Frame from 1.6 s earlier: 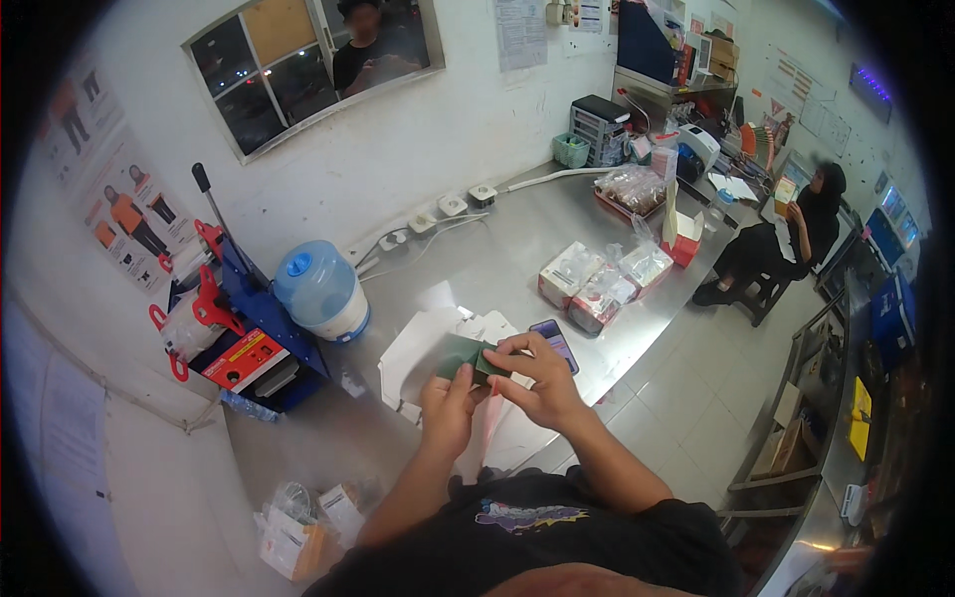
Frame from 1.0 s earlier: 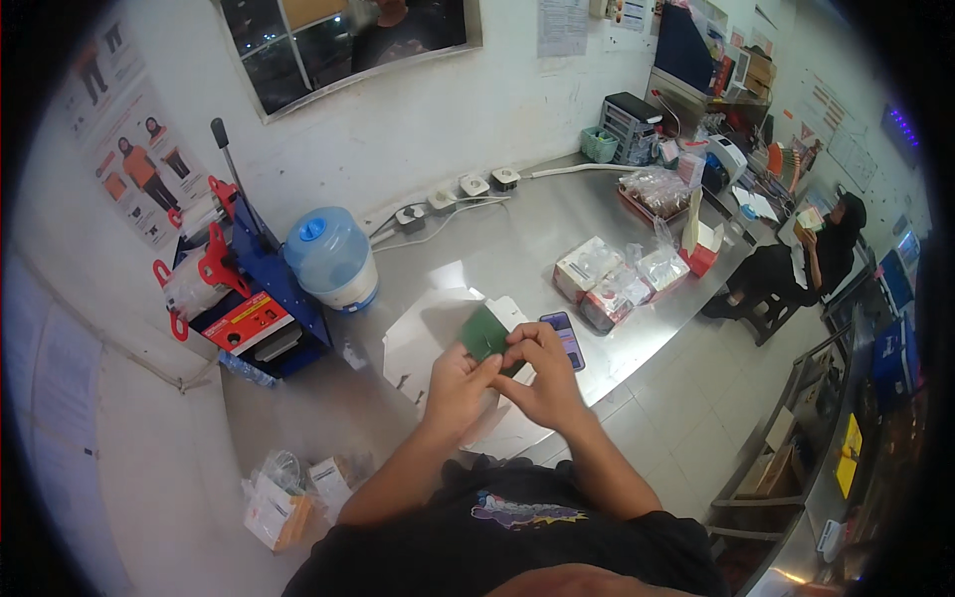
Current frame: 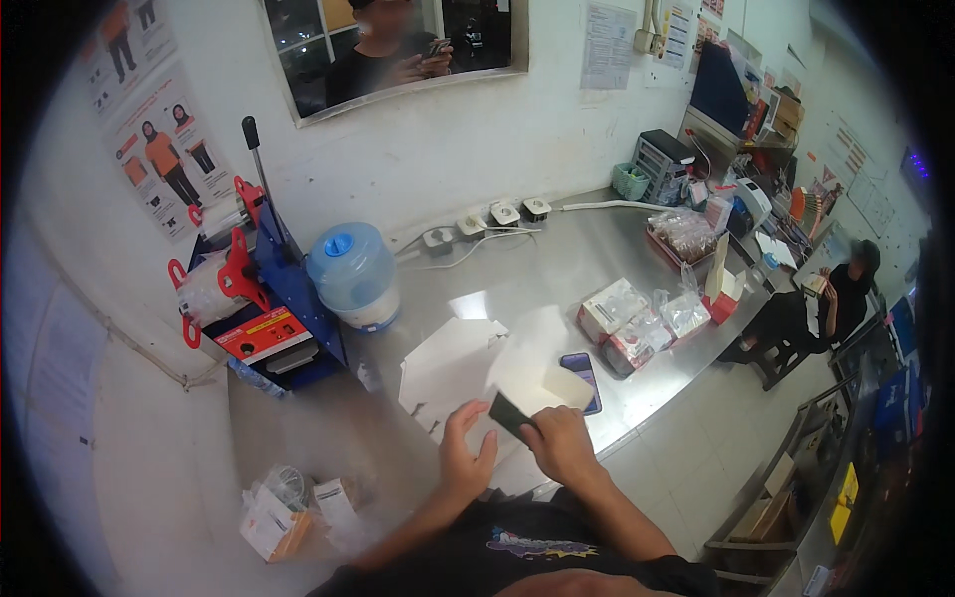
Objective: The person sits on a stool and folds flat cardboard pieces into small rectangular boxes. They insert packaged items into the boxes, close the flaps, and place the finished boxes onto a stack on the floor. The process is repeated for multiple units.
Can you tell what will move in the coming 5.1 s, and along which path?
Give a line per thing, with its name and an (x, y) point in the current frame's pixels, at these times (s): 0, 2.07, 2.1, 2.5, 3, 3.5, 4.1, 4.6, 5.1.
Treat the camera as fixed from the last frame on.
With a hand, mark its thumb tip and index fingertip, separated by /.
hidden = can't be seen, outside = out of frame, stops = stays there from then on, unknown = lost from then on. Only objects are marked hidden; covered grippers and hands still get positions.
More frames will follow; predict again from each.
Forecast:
red and green cardboard food box: (533, 385) (469, 398) (467, 398) (456, 402) (454, 396) (460, 394) (464, 388) (466, 383) (474, 384)
left hand: (494, 429)/(477, 398) (452, 418)/(465, 418) (451, 419)/(463, 419) (446, 423)/(454, 425) (445, 421)/(455, 420) (445, 417)/(454, 417) (447, 410)/(457, 412) (448, 405)/(453, 407) (459, 404)/(460, 406)
right hand: (525, 432)/(534, 429) (597, 329)/(600, 318) (599, 329)/(604, 319) (610, 334)/(601, 314) (606, 330)/(602, 311) (635, 364)/(651, 341) (634, 350)/(644, 330) (681, 324)/(683, 316) (686, 322)/(689, 316)

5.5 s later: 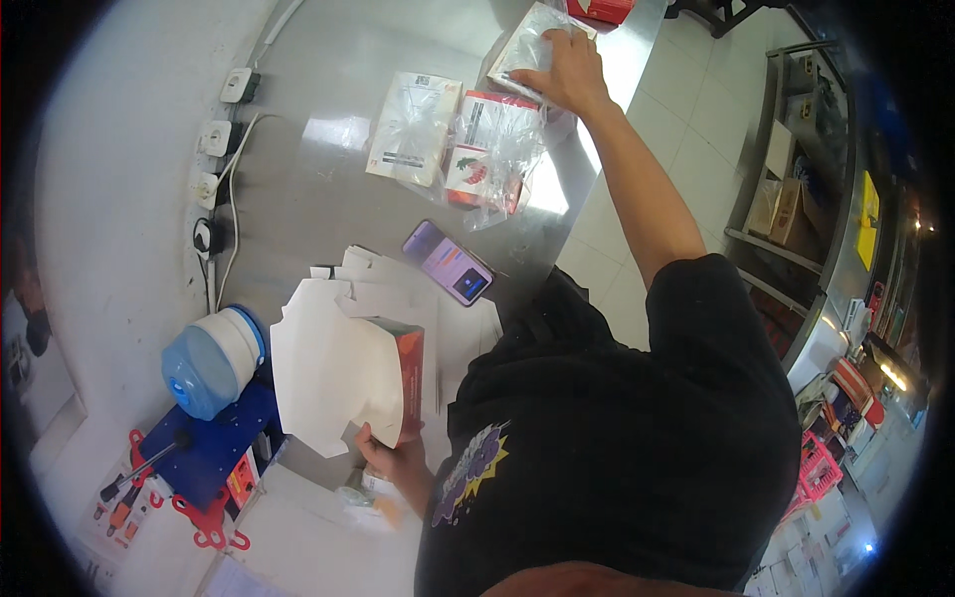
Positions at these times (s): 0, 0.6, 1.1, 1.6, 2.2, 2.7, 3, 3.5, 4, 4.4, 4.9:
left hand: (360, 426)/(368, 398) (357, 424)/(365, 394) (356, 416)/(363, 388) (376, 404)/(378, 379) (370, 413)/(374, 384) (371, 413)/(374, 385) (370, 415)/(375, 387) (368, 414)/(373, 387) (372, 414)/(377, 389) stops
right hand: (524, 70)/(548, 35) (525, 73)/(543, 36) (524, 73)/(544, 37) (522, 60)/(547, 26) (492, 154)/(491, 121) (492, 153)/(493, 120) (492, 158)/(480, 142) (493, 157)/(485, 137) (482, 149)/(474, 111) (425, 161)/(431, 143) (428, 144)/(431, 130)

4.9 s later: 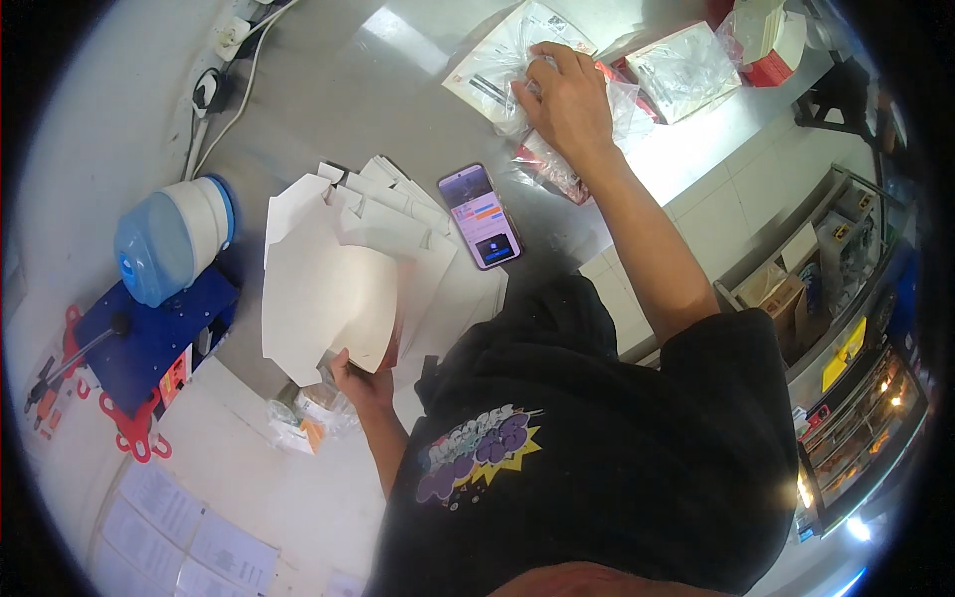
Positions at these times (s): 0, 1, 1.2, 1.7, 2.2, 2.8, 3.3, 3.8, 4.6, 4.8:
red and green cardboard food box: (337, 296) (341, 347) (332, 358) (332, 358) (332, 358) (332, 358) (332, 358) (332, 358) (332, 358) (351, 339)
white and red food box in plastic bag: (512, 63) (427, 85) (348, 272) (377, 402) (426, 382) (55, 217) hidden hidden hidden hidden
left hand: (342, 349)/(351, 320) (389, 348)/(362, 316) (356, 293)/(328, 220) (351, 388)/(326, 292) (379, 365)/(378, 270) (197, 263)/(216, 171) unknown
right hand: (521, 86)/(532, 73) (467, 109)/(496, 95) (409, 304)/(409, 291) (449, 422)/(395, 430) (478, 413)/(449, 417) unknown

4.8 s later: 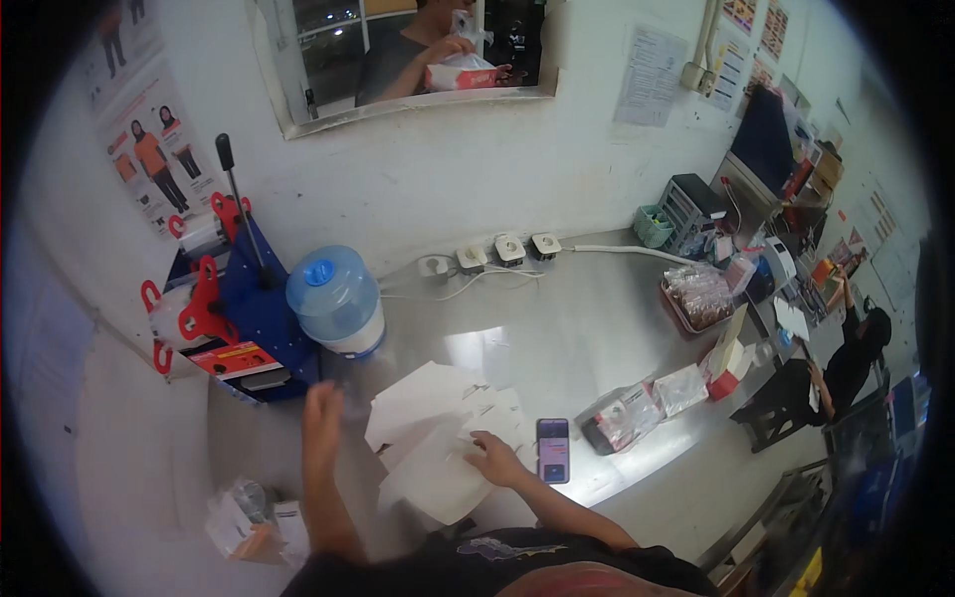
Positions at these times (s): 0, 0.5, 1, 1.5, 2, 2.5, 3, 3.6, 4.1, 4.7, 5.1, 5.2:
red and green cardboard food box: (440, 475) (445, 455) (481, 493) (518, 535) (468, 522) (444, 532) (484, 528) (472, 501) (475, 503) (508, 507) (500, 518) (494, 518)
left hand: (345, 401)/(342, 392) (405, 457)/(426, 453) (443, 457)/(457, 448) (462, 496)/(479, 502) (400, 472)/(419, 462) (425, 482)/(436, 474) (455, 530)/(461, 490) (446, 487)/(456, 474) (451, 490)/(439, 465) (467, 487)/(463, 455) (463, 484)/(465, 455) (460, 480)/(459, 452)
right hand: (467, 457)/(475, 430) (500, 464)/(496, 448) (538, 498)/(545, 472) (571, 529)/(584, 514) (530, 507)/(514, 493) (478, 516)/(472, 512) (544, 500)/(548, 485) (532, 504)/(549, 483) (531, 512)/(546, 482) (550, 510)/(548, 492) (532, 519)/(542, 499) (527, 525)/(541, 499)

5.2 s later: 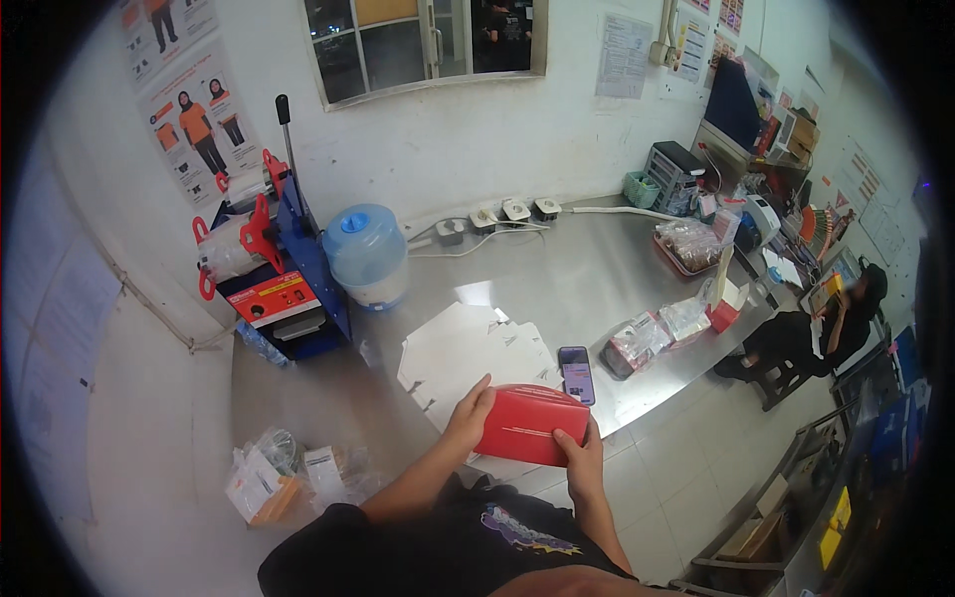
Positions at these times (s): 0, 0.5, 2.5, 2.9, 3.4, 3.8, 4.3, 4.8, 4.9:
red and green cardboard food box: (531, 425) (528, 439) outside outside stops
red and green cardboard food box: hidden hidden hidden hidden hidden hidden (503, 401) (503, 386) (509, 380)
left hand: (495, 392)/(489, 373) (500, 429)/(500, 413) outside outside outside (545, 561)/(548, 551) (507, 405)/(492, 378) (506, 385)/(496, 376) (504, 372)/(493, 367)
right hand: (563, 432)/(572, 409) (558, 462)/(570, 424) outside outside outside outside outside outside outside

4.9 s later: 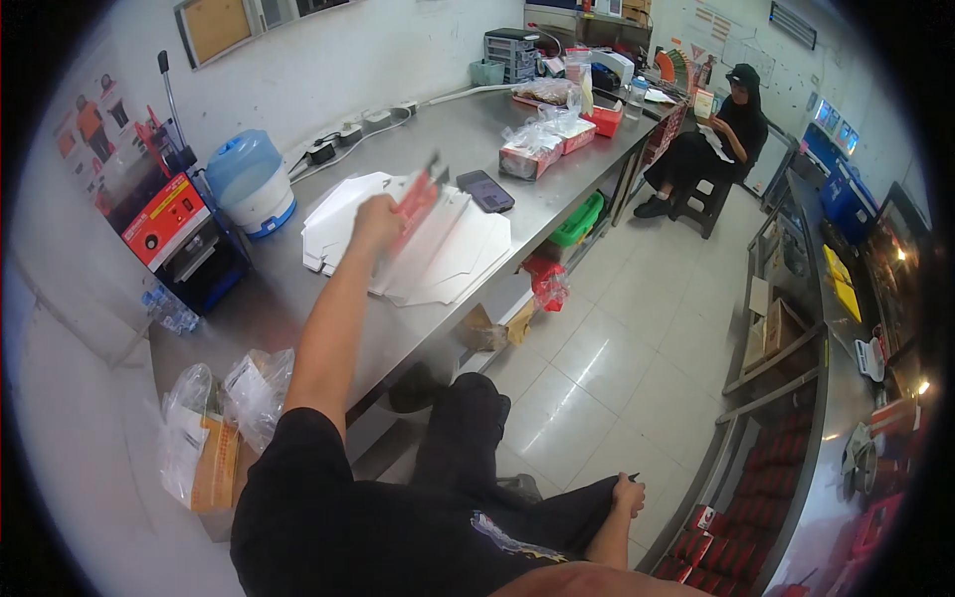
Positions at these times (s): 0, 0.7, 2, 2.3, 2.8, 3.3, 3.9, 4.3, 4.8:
red and green cardboard food box: (413, 224) (554, 305) (534, 440) (538, 421) (575, 495) (591, 469) (588, 471) (589, 475) (594, 461)
left hand: (405, 216)/(392, 218) (542, 431)/(565, 399) (558, 460)/(570, 461) (549, 444)/(561, 442) (550, 526)/(558, 506) (553, 494)/(585, 476) (557, 487)/(586, 448) (570, 502)/(590, 457) (522, 474)/(552, 467)
right hand: (621, 476)/(638, 488) (627, 456)/(652, 419) (575, 489)/(589, 468) (566, 486)/(575, 470) (596, 494)/(606, 468) (625, 473)/(641, 452) (612, 477)/(630, 458) (612, 471)/(631, 455) (674, 463)/(658, 452)

